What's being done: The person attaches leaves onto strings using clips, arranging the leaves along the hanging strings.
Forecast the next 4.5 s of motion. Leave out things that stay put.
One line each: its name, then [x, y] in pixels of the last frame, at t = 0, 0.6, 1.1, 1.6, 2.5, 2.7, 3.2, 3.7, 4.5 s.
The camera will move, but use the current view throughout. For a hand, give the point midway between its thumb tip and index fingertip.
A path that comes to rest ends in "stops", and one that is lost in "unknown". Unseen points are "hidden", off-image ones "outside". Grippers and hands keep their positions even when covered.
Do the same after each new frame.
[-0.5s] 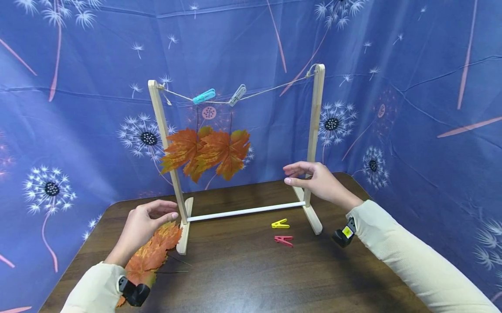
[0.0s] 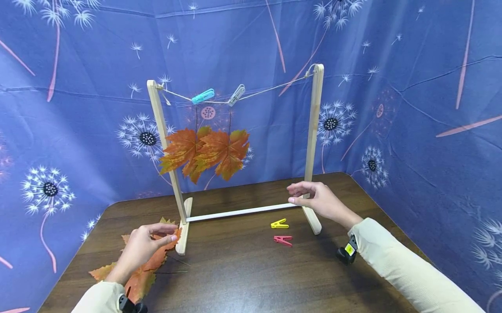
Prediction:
red clothespin: [282, 240] [282, 240] [282, 240] [282, 240] [283, 238] [283, 237] [279, 228] [279, 213] [282, 188]
orange maple leaf: [128, 278] [128, 278] [128, 278] [128, 278] [124, 273] [124, 273] [128, 271] [146, 266] [170, 248]
left hand: [180, 235] [179, 262] [180, 274] [180, 277] [177, 275] [177, 270] [181, 256] [184, 240] [198, 207]
right hand: [294, 196] [295, 219] [294, 235] [292, 244] [294, 246] [294, 244] [288, 231] [289, 217] [290, 188]

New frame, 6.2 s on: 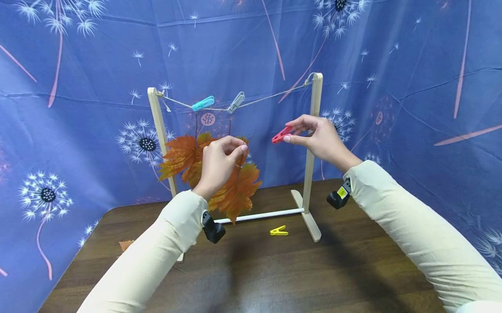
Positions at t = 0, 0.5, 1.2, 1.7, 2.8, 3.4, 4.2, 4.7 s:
red clothespin: [281, 135] [278, 108] [270, 92] [266, 94] stops
orange maple leaf: [235, 189] [250, 173] [262, 156] [266, 154] [263, 154] [258, 153] stops
left hand: [251, 147] [261, 126] [264, 109] [266, 108] [266, 111] [260, 118] [238, 144] [217, 177]
right hand: [290, 132] [289, 103] [279, 83] [276, 86] [281, 90] [287, 103] [286, 135] [288, 157]

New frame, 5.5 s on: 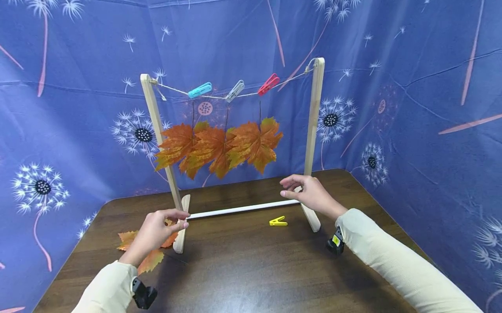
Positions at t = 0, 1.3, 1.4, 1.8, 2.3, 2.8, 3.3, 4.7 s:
yellow clothespin: [278, 222] [277, 221] [277, 221] [277, 221] [278, 221] [279, 217] [282, 207] [289, 167]
orange maple leaf: [146, 245] [146, 245] [146, 245] [143, 244] [143, 243] [142, 252] [165, 250] [221, 220]
left hand: [192, 222] [177, 261] [176, 261] [175, 262] [174, 255] [182, 243] [193, 227] [231, 186]
right hand: [286, 190] [285, 222] [286, 222] [286, 224] [287, 225] [288, 221] [289, 209] [294, 166]

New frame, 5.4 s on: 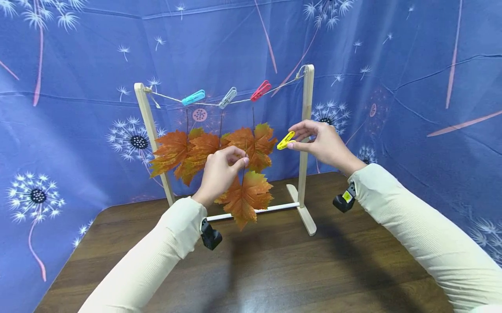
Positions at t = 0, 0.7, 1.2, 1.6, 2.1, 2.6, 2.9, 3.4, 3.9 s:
yellow clothespin: [285, 140] [291, 110] [294, 85] [294, 77] [291, 76] [288, 79] stops
orange maple leaf: [246, 197] [263, 170] [277, 155] [284, 147] [285, 140] [287, 139] [287, 139] [287, 138] [281, 142]
left hand: [253, 158] [272, 131] [284, 114] [287, 102] stops
right hand: [294, 138] [300, 105] [304, 79] [303, 70] [299, 68] [295, 72] [295, 73] [294, 72] [301, 67]

